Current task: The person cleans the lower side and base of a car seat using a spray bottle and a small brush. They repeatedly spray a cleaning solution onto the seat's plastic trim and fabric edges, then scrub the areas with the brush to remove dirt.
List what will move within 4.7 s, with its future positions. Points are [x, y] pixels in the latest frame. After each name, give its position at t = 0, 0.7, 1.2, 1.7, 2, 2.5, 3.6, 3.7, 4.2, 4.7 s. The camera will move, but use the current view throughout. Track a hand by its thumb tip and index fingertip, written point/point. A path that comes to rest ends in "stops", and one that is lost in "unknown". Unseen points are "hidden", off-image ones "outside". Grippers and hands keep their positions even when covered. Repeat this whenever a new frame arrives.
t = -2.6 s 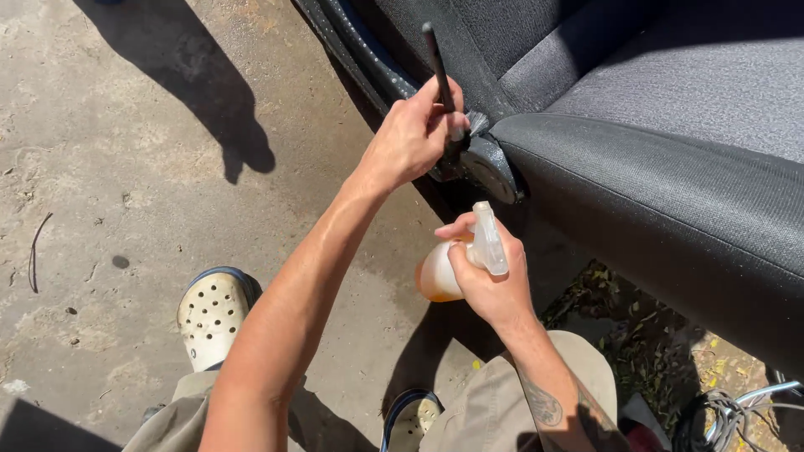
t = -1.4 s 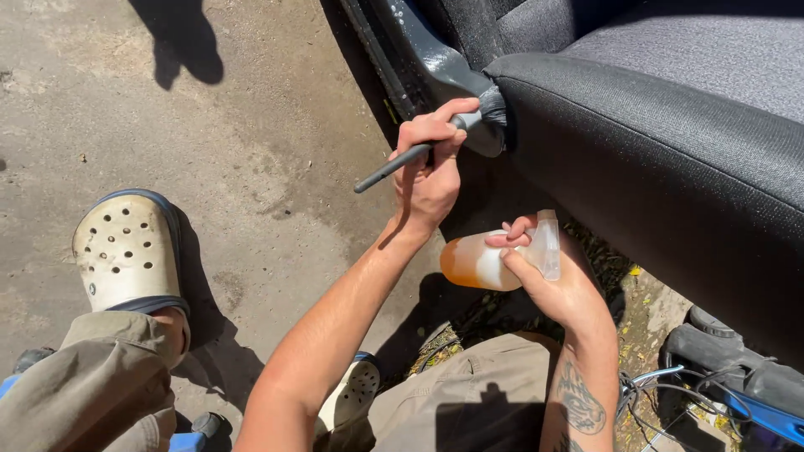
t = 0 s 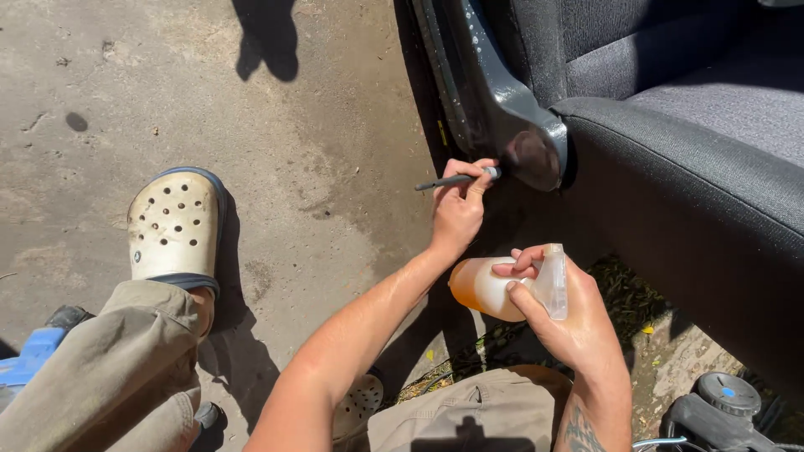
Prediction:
spray bottle with orange liquid: [500, 288] [478, 276] [465, 235] [438, 161] [401, 135] [415, 156] [411, 209] [399, 202] [403, 159] [387, 128]
small black detailing brush: [461, 180] [445, 117] [436, 29] outside outside hidden [366, 47] outside outside outside
left hand: [489, 178]/[481, 177] [473, 123]/[469, 120] [457, 50]/[448, 31] outside outside outside [391, 43]/[380, 42] outside outside [285, 34]/outside
right hand: [515, 293]/[517, 269] [492, 286]/[490, 270] [466, 241]/[462, 219] [452, 170]/[452, 153] [422, 147]/[423, 124] [433, 167]/[440, 138] [425, 223]/[435, 214] [412, 215]/[416, 202] [432, 125]/[422, 142] [415, 77]/[405, 99]

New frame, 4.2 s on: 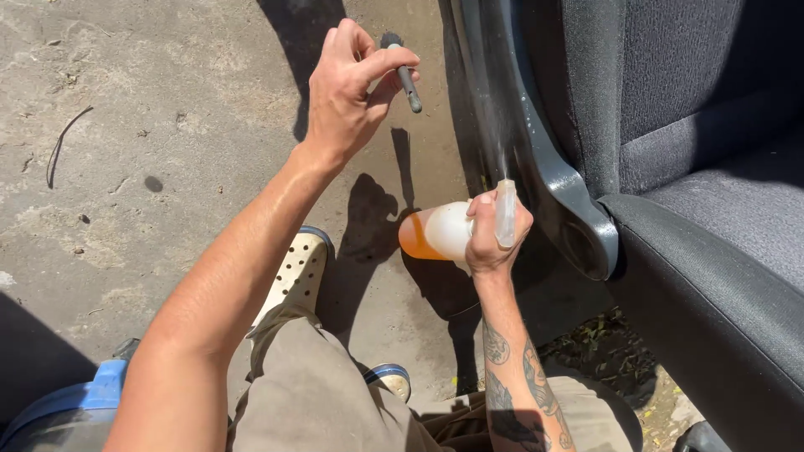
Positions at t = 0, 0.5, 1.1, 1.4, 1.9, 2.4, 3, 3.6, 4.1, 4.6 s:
spray bottle with orange liquid: [452, 231] [440, 207] [478, 264] [481, 267] [478, 266] [478, 268] [479, 267] [479, 271] [483, 269] [481, 261]
small black detailing brush: [403, 73] [377, 67] [505, 146] [503, 173] [465, 79] [445, 36] [496, 200] [470, 167] [514, 206] [489, 57]
left hand: [409, 70]/[416, 62] [347, 115]/[388, 58] [465, 163]/[501, 142] [464, 205]/[495, 175] [429, 111]/[463, 76] [416, 67]/[449, 36] [464, 204]/[490, 188] [450, 181]/[473, 162] [474, 216]/[505, 190] [452, 95]/[476, 68]
right hand: [483, 203]/[471, 214] [471, 165]/[458, 178] [495, 273]/[497, 265] [504, 268]/[504, 265] [501, 271]/[501, 269] [502, 279]/[503, 267] [502, 269]/[501, 267] [503, 269]/[504, 270] [501, 270]/[501, 265] [498, 273]/[499, 261]

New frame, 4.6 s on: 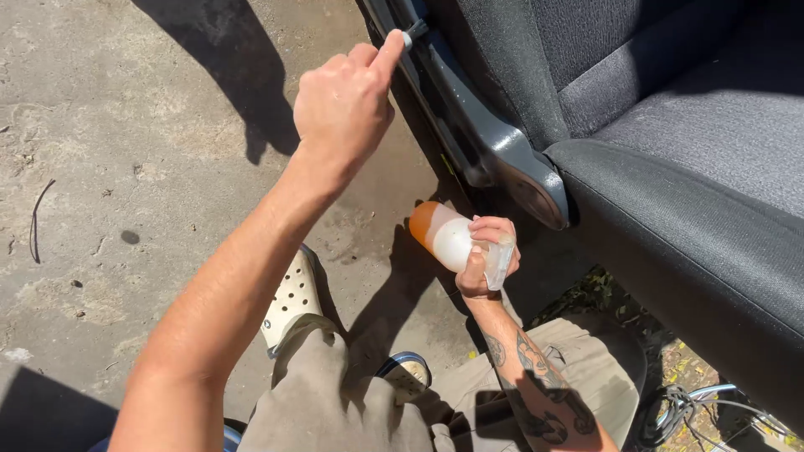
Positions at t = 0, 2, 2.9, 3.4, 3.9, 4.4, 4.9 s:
spray bottle with orange liquid: [452, 241] [442, 242] [430, 271] [427, 277] [414, 236] [397, 225] [374, 191]
small black detailing brush: [406, 39] hidden [378, 195] [377, 197] [358, 190] [322, 184] [283, 143]
right hand: [470, 249]/[470, 237] [464, 238]/[461, 224] [429, 232]/[431, 237] [425, 222]/[432, 218] [405, 192]/[415, 174] [379, 166]/[393, 153] [354, 127]/[365, 116]

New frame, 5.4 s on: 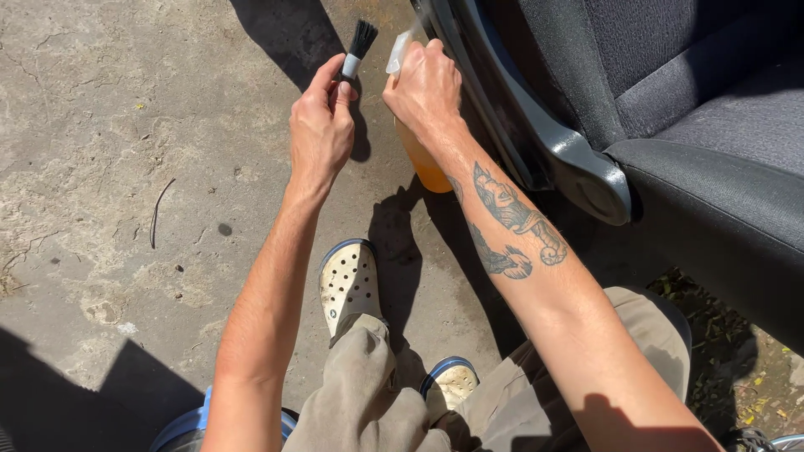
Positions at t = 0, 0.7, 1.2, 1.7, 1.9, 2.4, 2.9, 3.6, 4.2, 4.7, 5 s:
spray bottle with orange liquid: [416, 141] [410, 130] [461, 186] [486, 210] [483, 210] [485, 212] [490, 266] [488, 276] [490, 265] [494, 268] [497, 269]
small black detailing brush: [349, 69] [347, 69] [356, 5] [387, 3] [391, 16] [449, 143] [447, 148] [443, 148] [465, 171] [491, 217] [500, 213]
left hand: [344, 92]/[342, 63] [332, 90]/[353, 51] outside [406, 4]/[405, 8] [422, 39]/[420, 39] [469, 131]/[464, 135] [471, 134]/[463, 144] [472, 136]/[465, 149] [489, 171]/[484, 185] [499, 203]/[497, 213] [502, 210]/[501, 217]
right hand: [402, 77]/[414, 67] [391, 55]/[401, 47] [474, 173]/[463, 159] [502, 213]/[498, 206] [502, 214]/[499, 207] [500, 219]/[498, 211] [508, 261]/[504, 260] [503, 273]/[500, 272] stops

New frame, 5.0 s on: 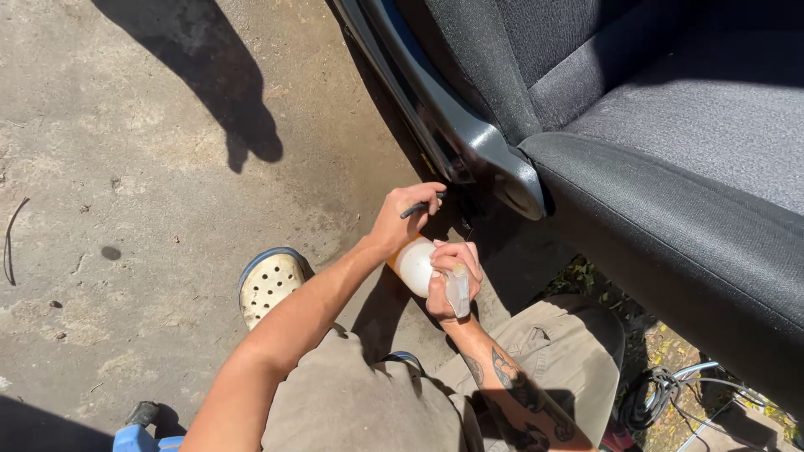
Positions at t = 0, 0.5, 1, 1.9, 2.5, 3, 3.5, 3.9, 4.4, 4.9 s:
spray bottle with orange liquid: [421, 266] [417, 278] [420, 314] [430, 318] [418, 319] [410, 305] [406, 308] [415, 317] [416, 317] [430, 315]
small black detailing brush: [423, 205] [415, 214] [432, 233] [397, 206] hidden hidden hidden [292, 49] [383, 170] [407, 191]
left hand: [425, 201]/[424, 209] [430, 206]/[420, 218] [440, 238]/[436, 245] [412, 194]/[404, 202] outside outside/[295, 8] outside [340, 74]/[329, 81] [404, 151]/[392, 167] [425, 182]/[413, 192]
right hand: [430, 268]/[429, 266] [426, 274]/[425, 272] [431, 313]/[424, 309] [445, 332]/[439, 318] [438, 332]/[432, 318] [432, 325]/[423, 309] [430, 328]/[422, 313] [435, 331]/[428, 315] [437, 329]/[435, 311] [450, 333]/[451, 314]

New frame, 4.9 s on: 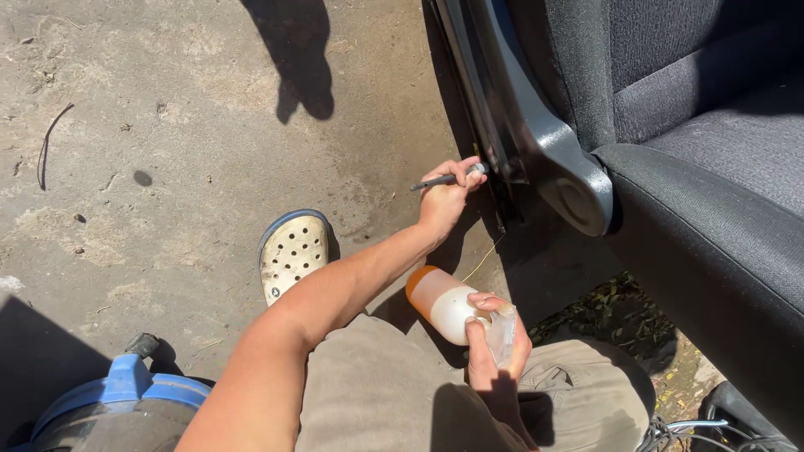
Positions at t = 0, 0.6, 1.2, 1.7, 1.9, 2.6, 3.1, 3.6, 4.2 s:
spray bottle with orange liquid: [454, 310] [454, 317] [465, 320] [455, 316] [455, 307] [445, 315] outside hidden hidden
small black detailing brush: [451, 178] [462, 204] [440, 200] [456, 212] [447, 186] [440, 202] outside hidden hidden
left hand: [472, 173]/[457, 181] [466, 200]/[463, 203] [458, 182]/[449, 199] [470, 186]/[456, 199] [461, 190]/[453, 197] [444, 215]/[440, 215] outside unknown
right hand: [471, 332]/[475, 313] [474, 332]/[480, 314] [483, 310]/[487, 307] [471, 310]/[474, 304] [475, 312]/[477, 300] [459, 321]/[466, 313] outside unknown

